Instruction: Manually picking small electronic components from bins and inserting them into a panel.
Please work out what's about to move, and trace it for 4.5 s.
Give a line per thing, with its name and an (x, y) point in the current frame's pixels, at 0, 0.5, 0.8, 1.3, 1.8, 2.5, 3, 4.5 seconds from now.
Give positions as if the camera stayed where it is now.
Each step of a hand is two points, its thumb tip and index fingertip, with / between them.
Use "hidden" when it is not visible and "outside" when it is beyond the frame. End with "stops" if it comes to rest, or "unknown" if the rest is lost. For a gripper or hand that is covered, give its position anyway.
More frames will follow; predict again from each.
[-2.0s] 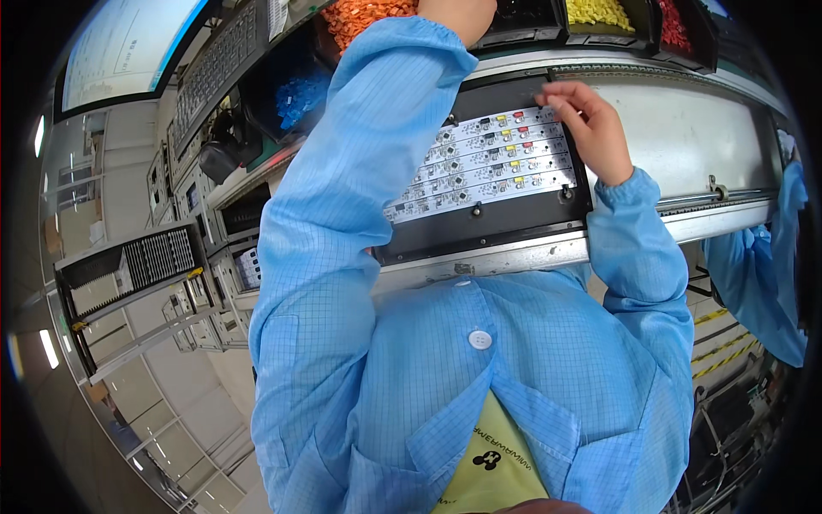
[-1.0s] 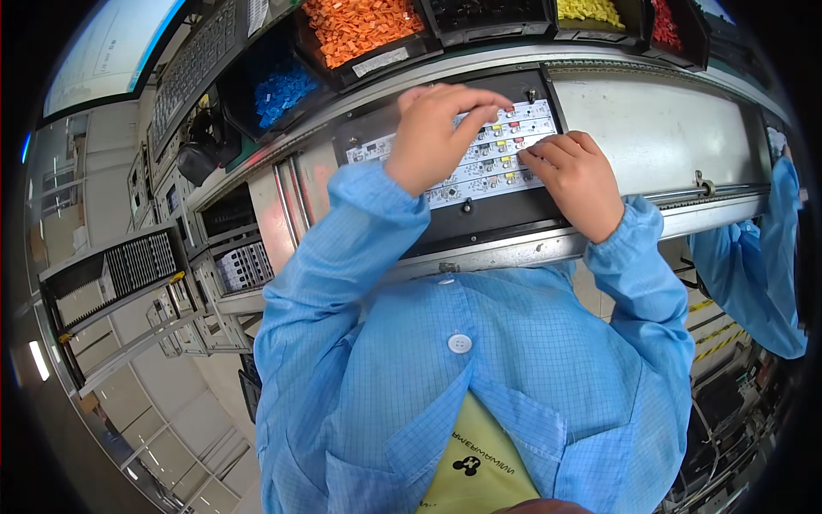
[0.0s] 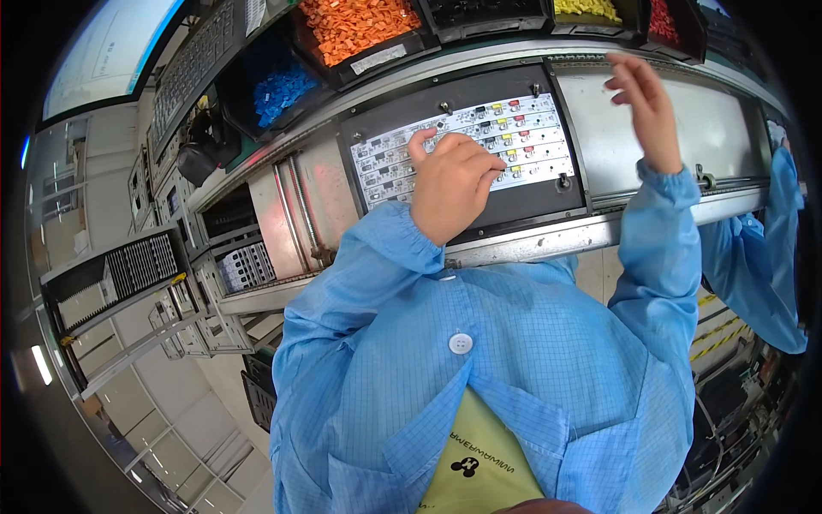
small red component: hidden (568, 140) (547, 144) (545, 165) (543, 163) (548, 162) (543, 169) (543, 169)
small black component: (502, 168) (508, 169) (508, 169) (512, 170) (514, 169) (520, 168) (510, 175) (510, 175)
left hand: (495, 173)/(498, 171) (499, 174)/(504, 173) (500, 173)/(504, 174) (499, 187)/(511, 179) (502, 190)/(513, 177) (508, 194)/(516, 179) (338, 110)/(339, 83) (284, 38)/(292, 30)
right hand: (618, 72)/(606, 56) (568, 142)/(563, 127) (563, 157)/(554, 140) (554, 170)/(555, 160) (562, 171)/(555, 161) (572, 175)/(559, 162) (608, 132)/(599, 129) outside

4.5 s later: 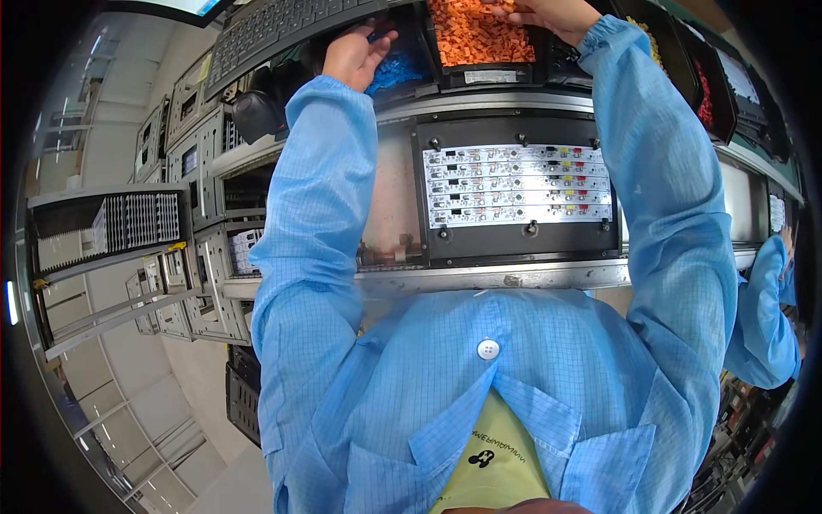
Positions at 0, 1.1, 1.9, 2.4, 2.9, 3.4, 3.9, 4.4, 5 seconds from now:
small blue component: hidden (467, 134) (468, 143) (476, 144) (482, 146) (498, 148) stops
small orange component: hidden (507, 126) (492, 144) (493, 146) (507, 148) stops
left hand: (367, 24)/(374, 19) (462, 140)/(475, 128) (465, 151)/(465, 142) (470, 157)/(470, 144) (474, 150)/(477, 146) (469, 156)/(477, 151) (457, 164)/(460, 159) (478, 163)/(479, 158) (478, 164)/(479, 160)
right hand: outside (515, 127)/(496, 121) (504, 146)/(503, 141) (502, 150)/(501, 145) (543, 135)/(528, 119) (540, 131)/(525, 119) (519, 153)/(512, 142) (509, 163)/(508, 156) (510, 163)/(509, 156)

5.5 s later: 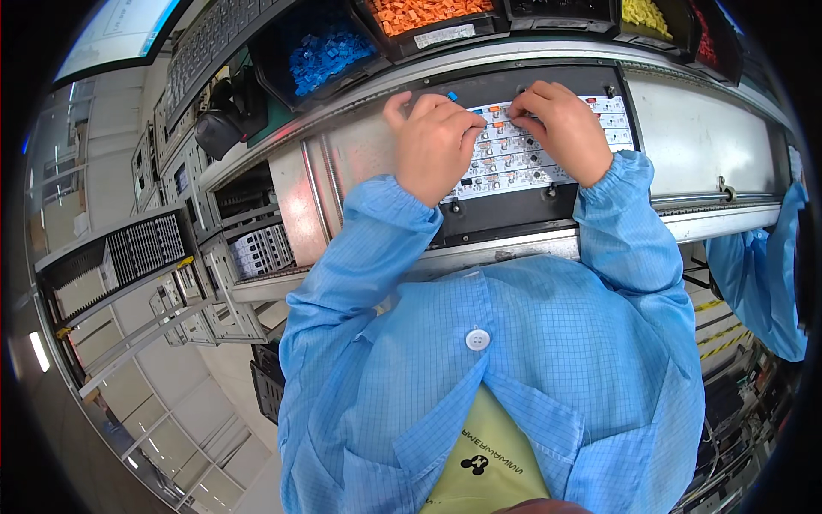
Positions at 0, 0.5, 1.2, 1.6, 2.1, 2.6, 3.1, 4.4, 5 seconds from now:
small blue component: (452, 95) (455, 96) (493, 137) (495, 138) stops
small orange component: hidden (512, 111) (516, 112) (517, 115) (510, 123) (515, 136) stops
small blue component: hidden hidden hidden hidden hidden hidden hidden (400, 61) (464, 112)
left hand: (477, 130)/(478, 128) (458, 102)/(453, 94) (487, 141)/(488, 138) (486, 143)/(489, 141) (489, 148)/(494, 147) (411, 78)/(409, 63) (335, 44)/(320, 34) (401, 67)/(402, 55) (458, 116)/(473, 100)
right hand: (522, 118)/(518, 109) (514, 120)/(516, 113) (521, 119)/(516, 106) (522, 120)/(520, 111) (522, 132)/(521, 124) (526, 138)/(525, 132) (531, 143)/(525, 135) (536, 22)/(533, 3) outside

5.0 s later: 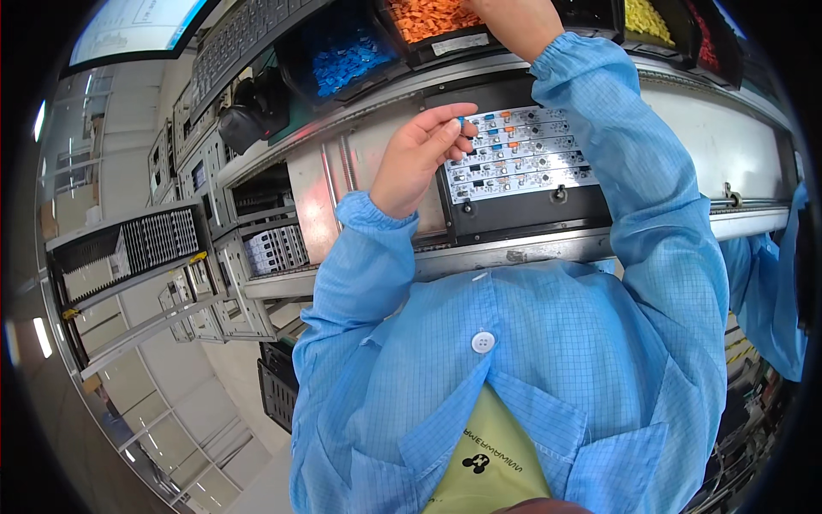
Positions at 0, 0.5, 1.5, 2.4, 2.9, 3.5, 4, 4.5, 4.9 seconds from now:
small blue component: (461, 121) (488, 144) (506, 160) (503, 155) (508, 160) (511, 160) (512, 158) hidden hidden
small orange component: hidden hidden (500, 63) (520, 159) (522, 160) (543, 158) stops
small orange component: hidden hidden hidden hidden hidden hidden hidden (534, 165) (549, 145)
left hand: (455, 124)/(470, 111) (484, 151)/(491, 139) (496, 164)/(502, 161) (496, 163)/(495, 152) (498, 164)/(500, 159) (502, 167)/(505, 161) (501, 165)/(504, 157) (516, 169)/(515, 154) (507, 159)/(506, 153)
right hand: (483, 5)/(481, 0) (481, 16)/(484, 19) (505, 74)/(500, 64) (528, 162)/(525, 156) (537, 162)/(527, 151) (635, 114)/(611, 101) (567, 158)/(558, 144) (531, 170)/(526, 153) (554, 153)/(552, 134)

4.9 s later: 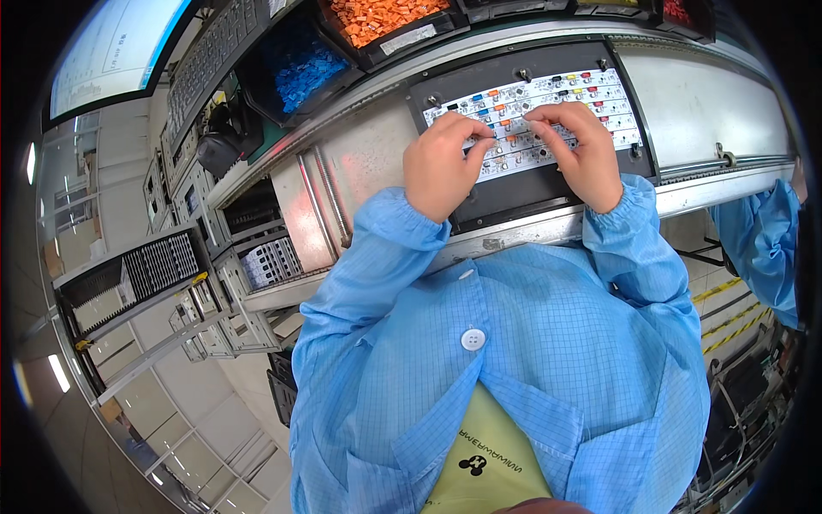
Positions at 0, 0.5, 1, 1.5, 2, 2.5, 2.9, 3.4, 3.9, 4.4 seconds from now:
small orange component: (528, 121) (534, 116) (526, 151) (528, 150) (546, 144) stops
small blue component: hidden hidden (471, 145) (497, 153) (488, 152) (493, 152) (496, 153) (498, 154) (504, 154) (519, 148)
left hand: (489, 142)/(486, 137) (496, 147)/(493, 145) (474, 154)/(486, 134) (490, 162)/(494, 148) (491, 164)/(496, 149) (495, 163)/(500, 147) (497, 162)/(503, 148) (498, 163)/(505, 149) (501, 164)/(507, 151) (516, 150)/(517, 146)
right hand: (537, 129)/(531, 110) (537, 127)/(533, 115) (533, 154)/(534, 148) (535, 156)/(535, 149) (619, 126)/(616, 114) (613, 122)/(610, 110) (618, 116)/(616, 105) (618, 116)/(615, 105) (621, 120)/(614, 108) (619, 115)/(612, 101)

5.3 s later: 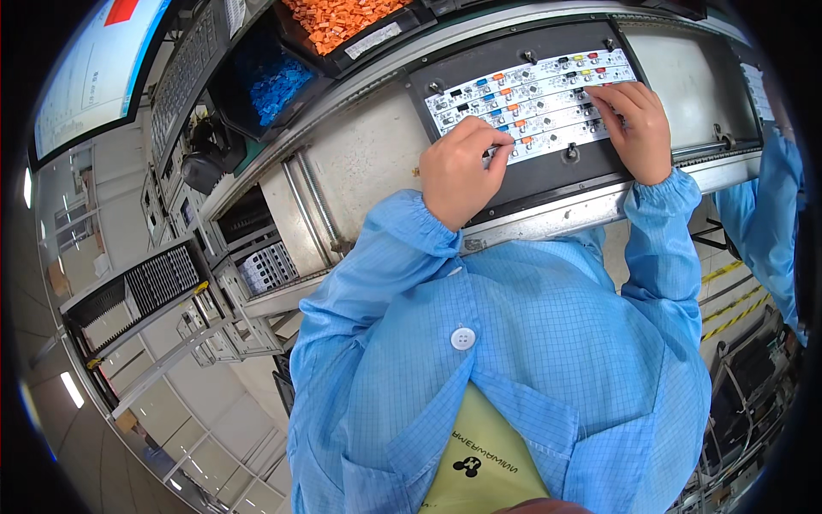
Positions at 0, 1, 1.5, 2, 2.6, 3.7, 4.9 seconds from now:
black tray with white circuit panel: (537, 107) (543, 104) (575, 97) stops
empty black slotted tray: hidden hidden hidden hidden hidden (302, 367) (333, 186)
left hand: (507, 150)/(506, 142) (406, 156)/(408, 146) (385, 200)/(387, 188) (381, 288)/(379, 275) (457, 242)/(461, 230) (324, 381)/(316, 383) (368, 229)/(373, 207)
right hand: (602, 103)/(594, 89) (467, 194)/(467, 180) (481, 149)/(484, 135) (386, 213)/(392, 208) (402, 219)/(404, 214) (416, 185)/(416, 183) (382, 170)/(384, 138)

